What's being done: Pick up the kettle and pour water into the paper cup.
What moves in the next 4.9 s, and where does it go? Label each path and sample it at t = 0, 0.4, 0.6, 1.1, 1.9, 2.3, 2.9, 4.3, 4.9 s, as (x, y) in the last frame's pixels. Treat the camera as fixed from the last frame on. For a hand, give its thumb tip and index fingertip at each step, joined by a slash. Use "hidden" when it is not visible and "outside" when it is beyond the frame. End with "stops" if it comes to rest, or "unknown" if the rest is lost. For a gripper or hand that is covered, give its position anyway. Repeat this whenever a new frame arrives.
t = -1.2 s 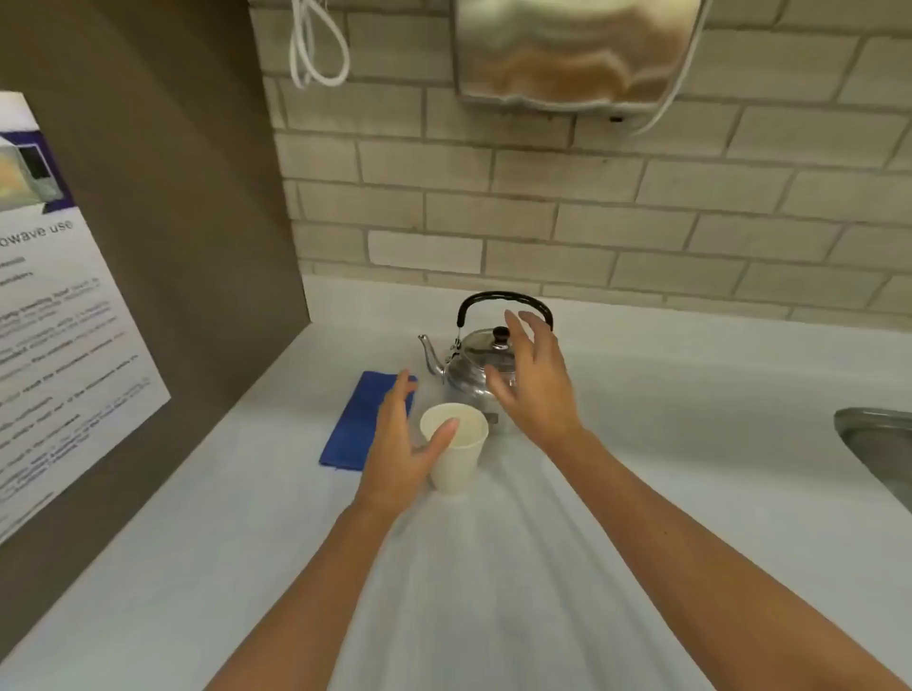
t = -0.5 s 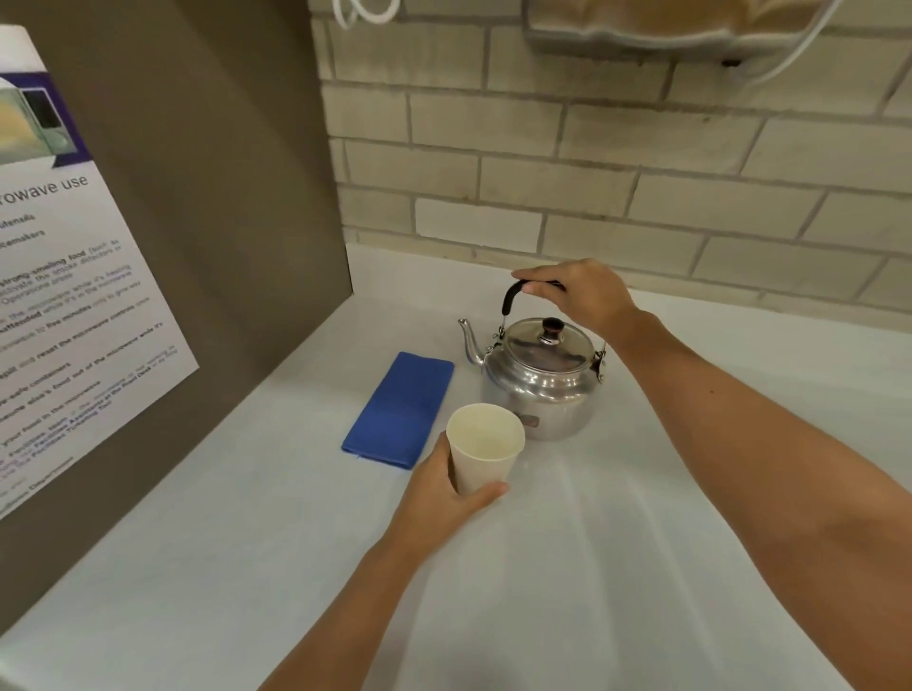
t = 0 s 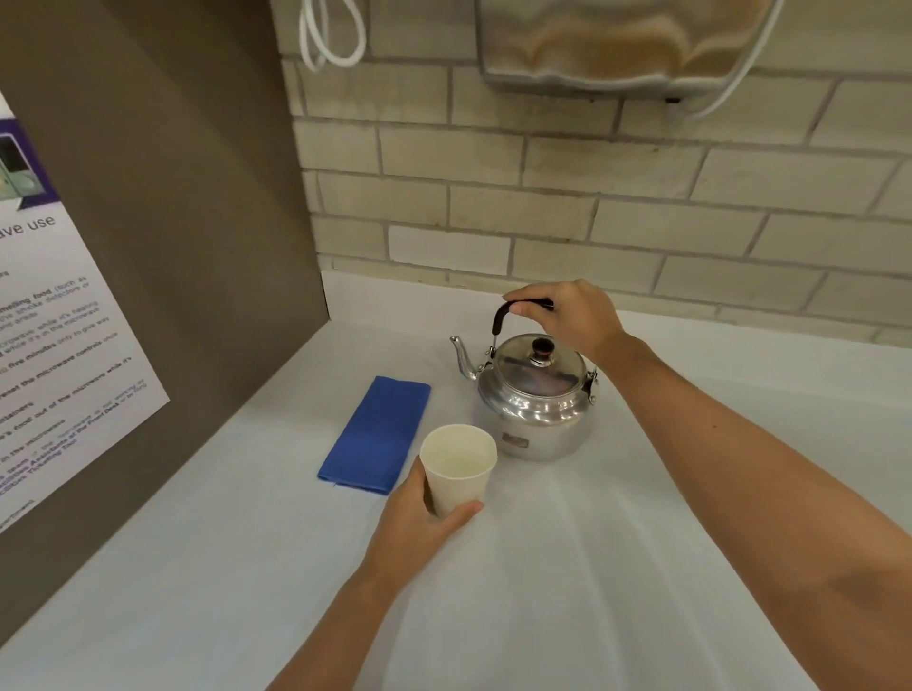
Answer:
silver kettle with black handle: (536, 389) (612, 380) (649, 401) (635, 439) (654, 423) (659, 431) (654, 426) (638, 434) (545, 396)
right hand: (512, 307)/(507, 299) (553, 271)/(543, 261) (560, 292)/(548, 276) (509, 350)/(499, 336) (496, 360)/(490, 343) (498, 366)/(492, 351) (495, 363)/(488, 348) (493, 366)/(484, 352) (519, 300)/(513, 293)

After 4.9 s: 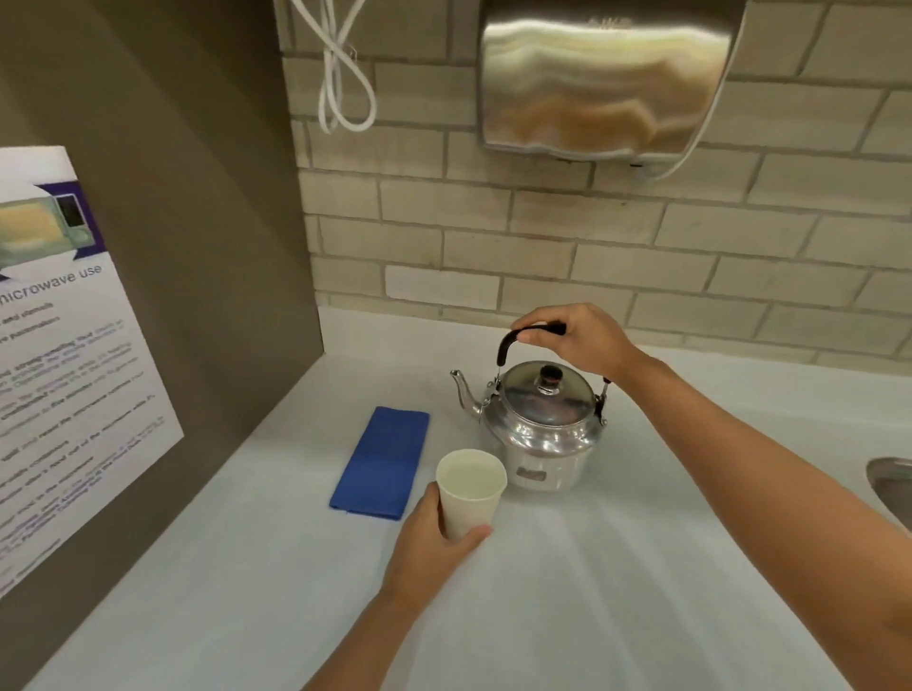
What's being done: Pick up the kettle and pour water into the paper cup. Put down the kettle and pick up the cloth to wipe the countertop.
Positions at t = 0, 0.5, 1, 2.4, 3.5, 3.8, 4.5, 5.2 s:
silver kettle with black handle: (543, 420) (514, 422) stops
folded blue cloth: (382, 462) (382, 462) (382, 462) (472, 681) (614, 546) (546, 645) outside (319, 619)
left hand: (492, 527)/(457, 477) (493, 526)/(460, 474) (407, 527)/(424, 477) (489, 633)/(465, 572) (633, 515)/(612, 479) (563, 599)/(539, 545) (488, 647)/(474, 585) (344, 574)/(328, 528)
right hand: (519, 334)/(512, 328) (492, 342)/(488, 339) (552, 368)/(546, 335) (600, 564)/(595, 527) (690, 539)/(675, 512) (671, 539)/(665, 512) (593, 559)/(597, 524) (573, 544)/(570, 520)

